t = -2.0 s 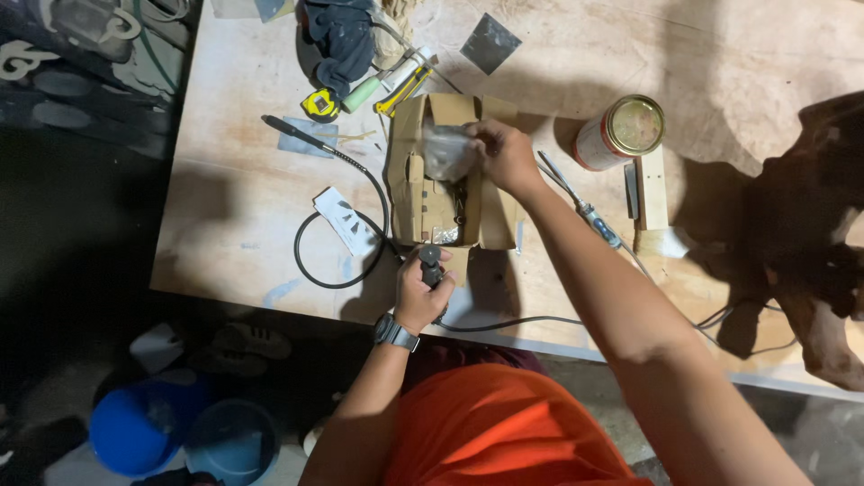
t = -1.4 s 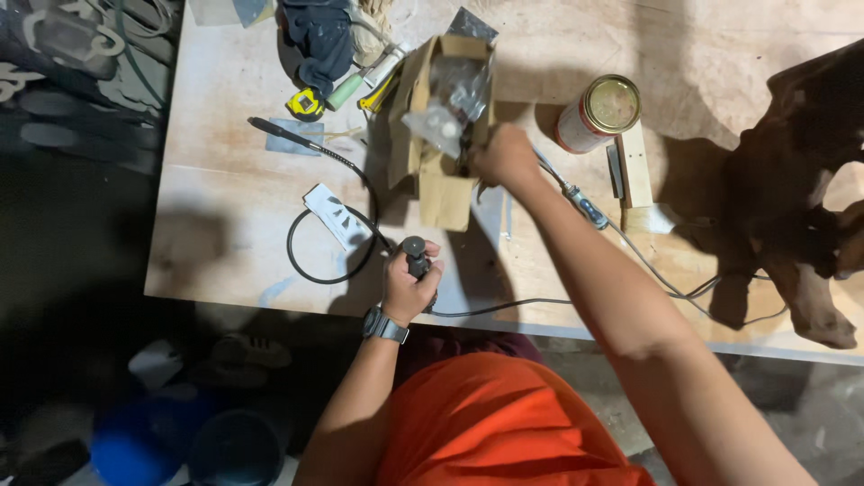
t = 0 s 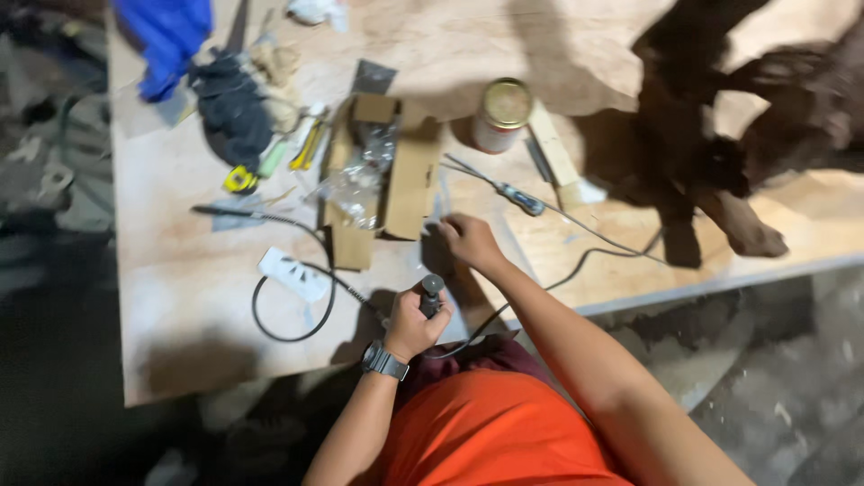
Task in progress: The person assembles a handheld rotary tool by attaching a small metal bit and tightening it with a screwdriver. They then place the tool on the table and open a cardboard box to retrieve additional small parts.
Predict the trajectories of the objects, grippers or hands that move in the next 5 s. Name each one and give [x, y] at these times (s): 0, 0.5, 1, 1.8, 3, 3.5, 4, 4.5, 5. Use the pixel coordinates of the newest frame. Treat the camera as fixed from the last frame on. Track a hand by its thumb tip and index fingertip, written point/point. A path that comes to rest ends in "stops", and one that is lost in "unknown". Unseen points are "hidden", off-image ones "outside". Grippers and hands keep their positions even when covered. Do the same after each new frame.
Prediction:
black handheld rotary tool: [429, 301] [578, 289] outside outside outside outside [794, 376] [724, 351] [624, 281]
small grey cutting disc bit: [432, 283] [596, 275] outside outside outside outside [793, 348] [735, 324] [638, 263]
small dark collet nut: hidden hidden hidden hidden outside outside [826, 323] [728, 335] hidden
left hand: [447, 305]/[443, 304] [596, 308]/[588, 289] outside outside outside outside [816, 377]/[775, 373] [743, 349]/[711, 350] [638, 288]/[607, 284]
right hand: [440, 225]/[440, 220] [633, 276]/[628, 266] outside outside outside outside [793, 340]/[787, 341] [750, 321]/[739, 316] [642, 258]/[638, 259]

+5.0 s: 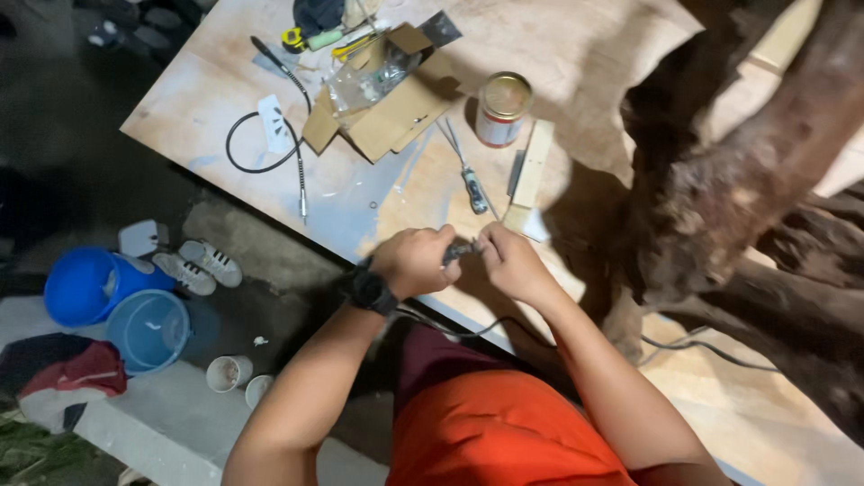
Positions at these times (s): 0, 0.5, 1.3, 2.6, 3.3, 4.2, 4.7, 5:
black handheld rotary tool: [454, 252] [400, 195] [378, 191] [379, 203] [363, 194] [365, 191] [369, 192] [371, 196]
small grey cutting disc bit: [477, 247] [424, 192] [401, 191] [402, 210] [386, 198] [391, 193] stops
left hand: [457, 262]/[442, 247] [401, 200]/[398, 192] [375, 195]/[377, 191] [375, 206]/[385, 199] [366, 199]/[369, 192] [368, 196]/[369, 190] [369, 198]/[374, 191] [374, 199]/[379, 195]
right hand: [480, 243]/[481, 246] [433, 192]/[435, 194] [405, 197]/[409, 197] [411, 210]/[413, 218] [395, 201]/[400, 203] stops

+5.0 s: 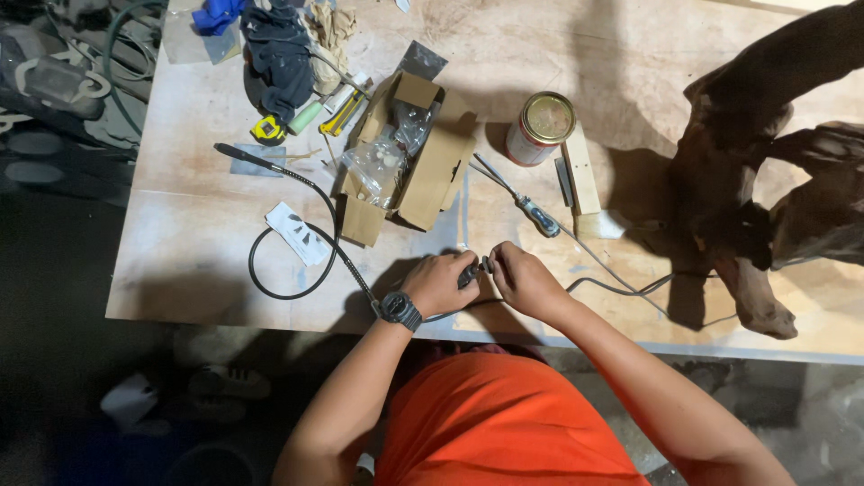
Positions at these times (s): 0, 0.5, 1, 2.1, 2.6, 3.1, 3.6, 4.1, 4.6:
black handheld rotary tool: [467, 275] [468, 274] [458, 276] [459, 273] [472, 283] [465, 297] [460, 303] [459, 302] [453, 300]
small dark collet nut: [479, 267] [475, 268] [470, 269] [472, 260] [484, 273] [507, 273] [502, 284] [501, 287] [494, 293]
left hand: [476, 280]/[471, 270] [482, 273]/[473, 273] [475, 281]/[471, 276] [467, 277]/[456, 277] [480, 289]/[468, 287] [482, 305]/[473, 298] [481, 307]/[468, 302] [480, 305]/[467, 299] [472, 305]/[460, 300]
right hand: [494, 268]/[493, 262] [490, 268]/[488, 255] [496, 258]/[486, 253] [496, 270]/[495, 265] [489, 272]/[478, 262] [514, 272]/[506, 261] [510, 288]/[498, 271] [507, 293]/[493, 277] [496, 299]/[488, 283]

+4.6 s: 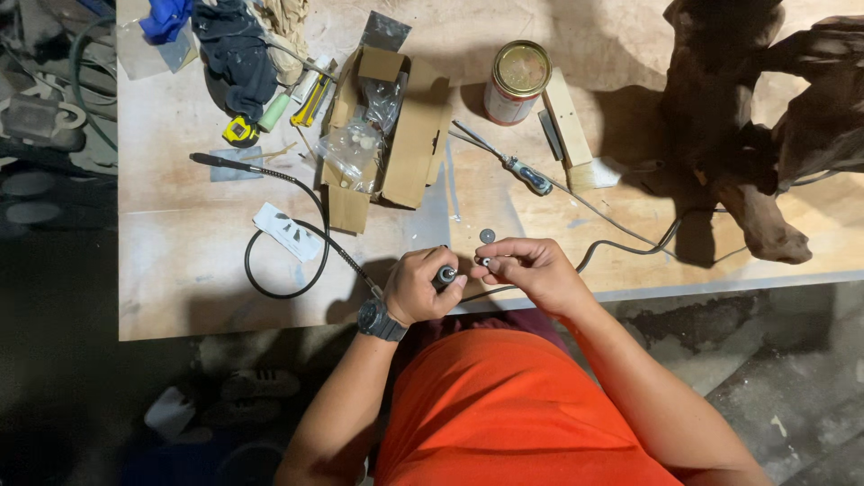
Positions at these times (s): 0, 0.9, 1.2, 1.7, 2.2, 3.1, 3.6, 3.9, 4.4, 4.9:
black handheld rotary tool: [444, 275] [421, 274] [431, 274] [484, 261] [476, 245] [479, 254] [456, 247] [453, 253] [474, 260] [501, 303]
small dark collet nut: [486, 262] [524, 239] [530, 250] [514, 253] [508, 240] [497, 251] [496, 242] [504, 240] [535, 246] [547, 305]
small silver metal collet: [448, 273] [425, 266] [436, 266] [494, 251] [486, 237] [487, 247] [461, 239] [456, 243] [480, 253] [514, 300]
left hand: [464, 278]/[452, 274] [439, 269]/[428, 271] [447, 272]/[436, 274] [506, 265]/[491, 256] [491, 248]/[487, 240] [495, 255]/[500, 242] [474, 247]/[473, 239] [471, 252]/[470, 244] [495, 262]/[494, 253] [523, 306]/[528, 297]
right hand: [488, 268]/[478, 252] [528, 245]/[528, 234] [533, 250]/[531, 241] [520, 255]/[515, 250] [521, 249]/[508, 232] [500, 260]/[495, 243] [498, 238]/[493, 239] [505, 239]/[506, 234] [533, 250]/[539, 237] [547, 306]/[552, 295]

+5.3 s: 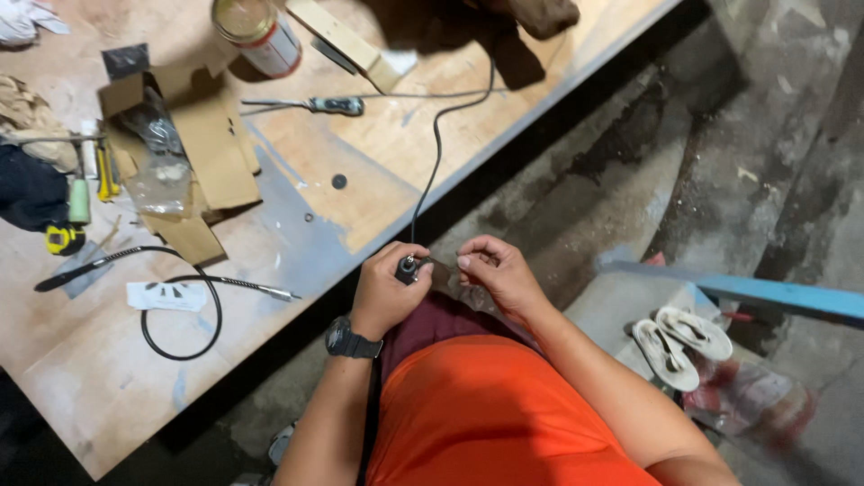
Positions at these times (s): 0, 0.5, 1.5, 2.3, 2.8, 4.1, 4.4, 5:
black handheld rotary tool: [406, 269] [419, 302] [295, 268] [260, 257] [234, 260] [250, 234] [265, 238] [271, 242]
small dark collet nut: [460, 261] [462, 289] [338, 247] [318, 231] [325, 181] [252, 173] stops
small silver metal collet: [412, 261] [423, 295] [303, 260] [261, 252] [234, 254] [285, 204] [272, 227] [267, 232]
left hand: [429, 265]/[429, 254] [445, 300]/[444, 288] [326, 261]/[314, 250] [293, 255]/[272, 246] [267, 247]/[248, 248] [275, 231]/[260, 225] [277, 244]/[271, 232] [276, 247]/[277, 235]
right hand: [460, 261]/[461, 252] [460, 288]/[461, 279] [339, 247]/[343, 241] [312, 227]/[317, 225] [323, 178]/[328, 177] [286, 203]/[286, 190] [280, 225]/[278, 215] [273, 233]/[267, 224]

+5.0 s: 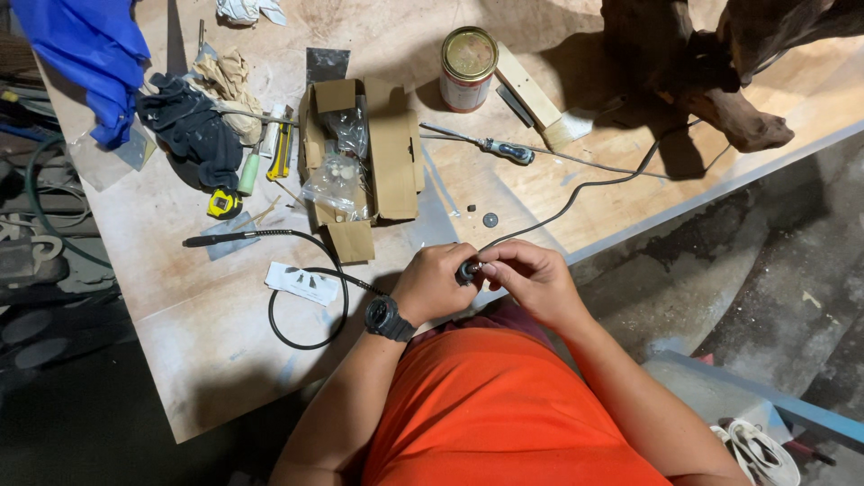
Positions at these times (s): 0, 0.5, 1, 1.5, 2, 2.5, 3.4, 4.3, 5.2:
black handheld rotary tool: [466, 273] [464, 272] [467, 272] [467, 272] [466, 274] [467, 274] [431, 248] [448, 246] [449, 277]
small dark collet nut: [471, 208] [471, 208] [471, 208] [471, 208] [471, 208] [471, 208] [469, 212] [485, 239] [489, 272]
small silver metal collet: [479, 266] [477, 266] [479, 268] [478, 267] [478, 269] [480, 268] hidden [473, 235] [477, 273]
left hand: [467, 278]/[476, 268] [473, 275]/[475, 268] [484, 280]/[475, 267] [480, 278]/[475, 268] [479, 278]/[474, 272] [476, 277]/[475, 273] [449, 243]/[444, 242] [490, 240]/[484, 223] [492, 280]/[484, 269]
right hand: [486, 268]/[481, 259] [483, 267]/[478, 260] [481, 269]/[476, 265] [478, 275]/[475, 262] [475, 277]/[474, 264] [481, 276]/[483, 263] [468, 213]/[462, 210] [486, 246]/[479, 232] [494, 275]/[497, 265]

